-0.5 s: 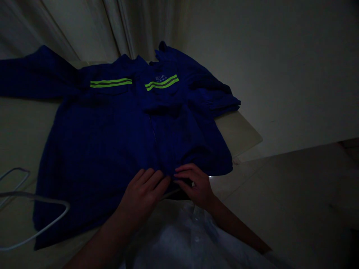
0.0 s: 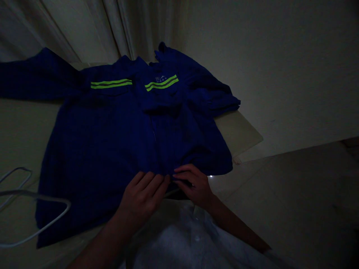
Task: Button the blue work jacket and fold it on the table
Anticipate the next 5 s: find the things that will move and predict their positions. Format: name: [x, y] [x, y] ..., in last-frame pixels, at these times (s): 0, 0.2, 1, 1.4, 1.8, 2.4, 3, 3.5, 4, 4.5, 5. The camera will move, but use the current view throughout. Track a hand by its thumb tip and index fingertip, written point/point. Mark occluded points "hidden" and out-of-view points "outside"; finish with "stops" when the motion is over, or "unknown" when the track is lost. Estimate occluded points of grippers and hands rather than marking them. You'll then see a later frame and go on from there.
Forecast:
blue work jacket: [140, 131] [141, 132] [142, 133] [142, 134] [142, 135] [139, 139] [139, 136] [141, 136] [140, 138] [141, 140] [139, 144]
left hand: [164, 184]/[170, 178] [166, 185]/[170, 179] [158, 191]/[165, 185] [156, 194]/[165, 188] [158, 195]/[166, 190] [159, 202]/[168, 196] [155, 194]/[163, 189] [154, 193]/[161, 189] [155, 198]/[163, 192] [155, 201]/[166, 194] [154, 211]/[165, 199]
right hand: [176, 180]/[173, 177] [176, 181]/[171, 179] [175, 184]/[168, 185] [171, 187]/[170, 183] [171, 185]/[170, 183] [166, 183]/[166, 184] [172, 185]/[165, 184] [168, 194]/[169, 192] [165, 201]/[165, 184] [167, 191]/[168, 187] [164, 191]/[163, 185]

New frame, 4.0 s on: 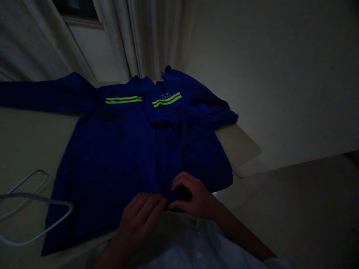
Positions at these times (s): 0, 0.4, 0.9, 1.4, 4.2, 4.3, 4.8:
left hand: [159, 206]/[166, 200] [159, 209]/[169, 202] [159, 216]/[169, 206] [157, 212]/[169, 205] [174, 205]/[172, 205] [170, 206]/[169, 207] [148, 219]/[161, 207]
right hand: [168, 208]/[169, 191] [171, 199]/[172, 195] [167, 198]/[167, 192] [167, 197]/[166, 193] [150, 106]/[147, 99] [153, 122]/[154, 117] [171, 209]/[169, 201]

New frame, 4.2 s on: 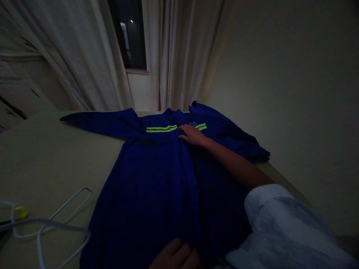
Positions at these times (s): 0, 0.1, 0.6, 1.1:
left hand: [203, 261]/[199, 260] [199, 263]/[196, 262] outside/[189, 260] [179, 260]/[190, 256]
right hand: [179, 137]/[178, 130] [182, 153]/[183, 148] [201, 268]/[199, 255] [202, 256]/[194, 251]

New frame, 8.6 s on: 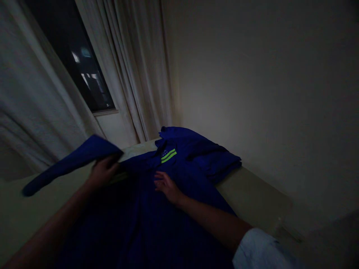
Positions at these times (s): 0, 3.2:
right hand: [154, 183]/[156, 173] [168, 170]/[169, 159]

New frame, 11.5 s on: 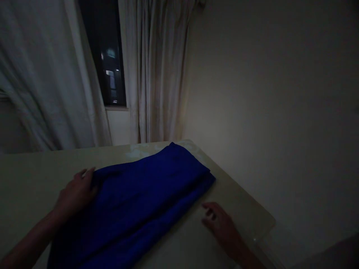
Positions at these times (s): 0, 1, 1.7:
blue work jacket: [135, 202] [47, 169] [57, 167]
left hand: [99, 182]/[98, 172] [66, 214]/[79, 190] [96, 159]/[98, 159]
right hand: [203, 221]/[201, 205] [116, 156]/[122, 153] [175, 188]/[174, 180]

